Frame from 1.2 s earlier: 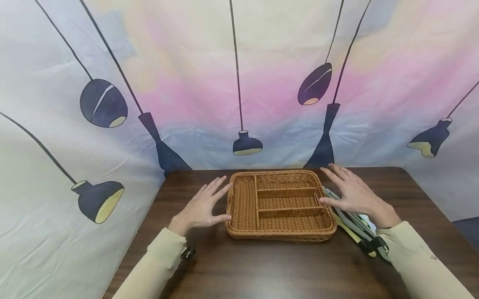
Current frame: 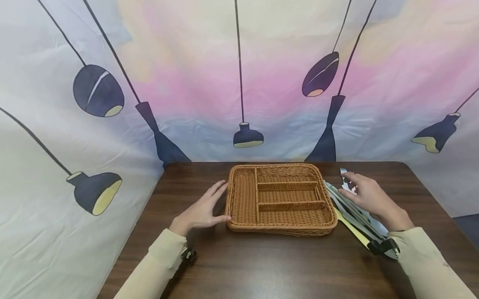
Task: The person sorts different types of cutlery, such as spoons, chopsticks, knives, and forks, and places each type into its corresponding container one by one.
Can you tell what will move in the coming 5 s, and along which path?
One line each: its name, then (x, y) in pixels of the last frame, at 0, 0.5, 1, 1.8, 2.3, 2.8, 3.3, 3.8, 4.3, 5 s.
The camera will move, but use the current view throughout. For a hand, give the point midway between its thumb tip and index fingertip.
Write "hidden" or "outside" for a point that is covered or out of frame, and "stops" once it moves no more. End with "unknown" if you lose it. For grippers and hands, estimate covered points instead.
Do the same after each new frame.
pale green chopstick: hidden hidden hidden hidden (356, 212) (356, 212) (355, 211) (355, 209) (356, 201) (351, 189)
right hand: (336, 183) (337, 191) (337, 196) (338, 202) (337, 204) (339, 206) (341, 207) (344, 205) (348, 199) (344, 188)

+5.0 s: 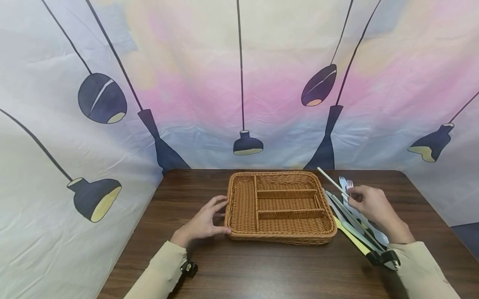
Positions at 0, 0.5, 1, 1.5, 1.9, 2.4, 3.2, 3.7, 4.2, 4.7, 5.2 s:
pale green chopstick: (350, 198) (333, 193) (317, 190) (301, 191) (287, 191) (273, 193) (264, 204) (260, 208) (247, 218) stops
right hand: (343, 197) (327, 192) (311, 190) (294, 190) (279, 190) (264, 191) (255, 203) (250, 203) (248, 201) (251, 197) (256, 194)

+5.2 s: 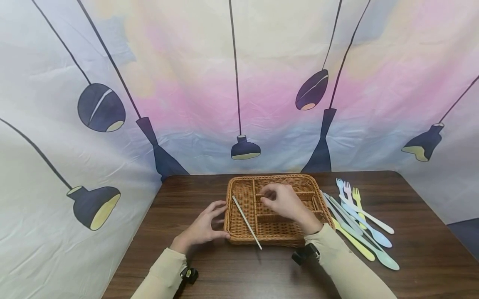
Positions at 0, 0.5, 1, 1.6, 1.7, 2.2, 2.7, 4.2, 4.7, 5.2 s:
right hand: (255, 197) (268, 194) (289, 191) (306, 192) (309, 192) (317, 194) (326, 200) (340, 213) (343, 215) (344, 216)

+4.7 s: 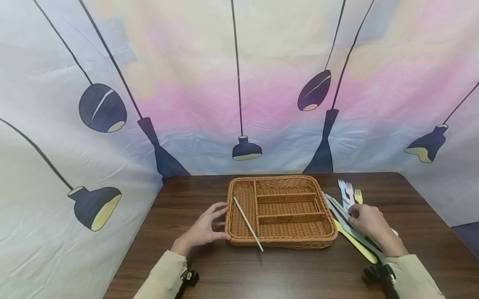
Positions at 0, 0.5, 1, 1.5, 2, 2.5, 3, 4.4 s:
pale green chopstick: (357, 224) (358, 225) (358, 226) (358, 225) (359, 222) (358, 218) (354, 211) (308, 194)
right hand: (345, 216) (346, 217) (347, 219) (347, 217) (346, 212) (346, 207) (342, 198) (295, 181)

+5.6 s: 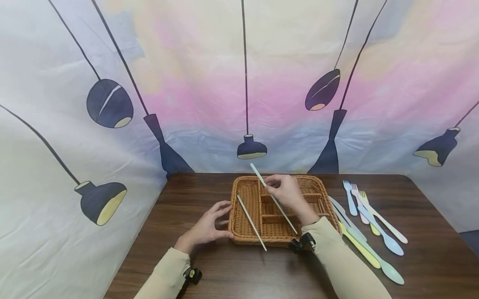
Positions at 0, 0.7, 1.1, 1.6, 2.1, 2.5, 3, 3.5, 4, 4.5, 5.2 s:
pale green chopstick: (273, 198) (264, 205) (259, 208) (254, 211) (255, 217) stops
right hand: (258, 184) (248, 191) (244, 194) (242, 197) (242, 194) (247, 191) (269, 180) (301, 175) (323, 177) (334, 187) (339, 206)

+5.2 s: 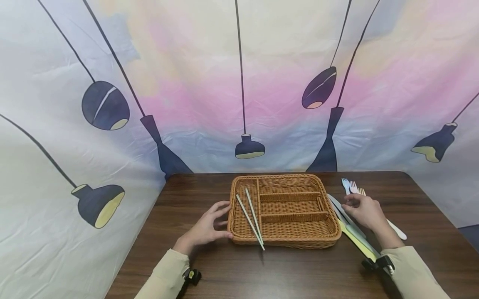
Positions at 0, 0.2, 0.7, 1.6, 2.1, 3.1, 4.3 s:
pale blue-green plastic knife: (354, 223) (354, 223) (354, 223) (356, 223) (355, 223) (357, 220) (349, 203)
right hand: (338, 204) (339, 207) (339, 213) (340, 216) (341, 215) (343, 213) (334, 195)

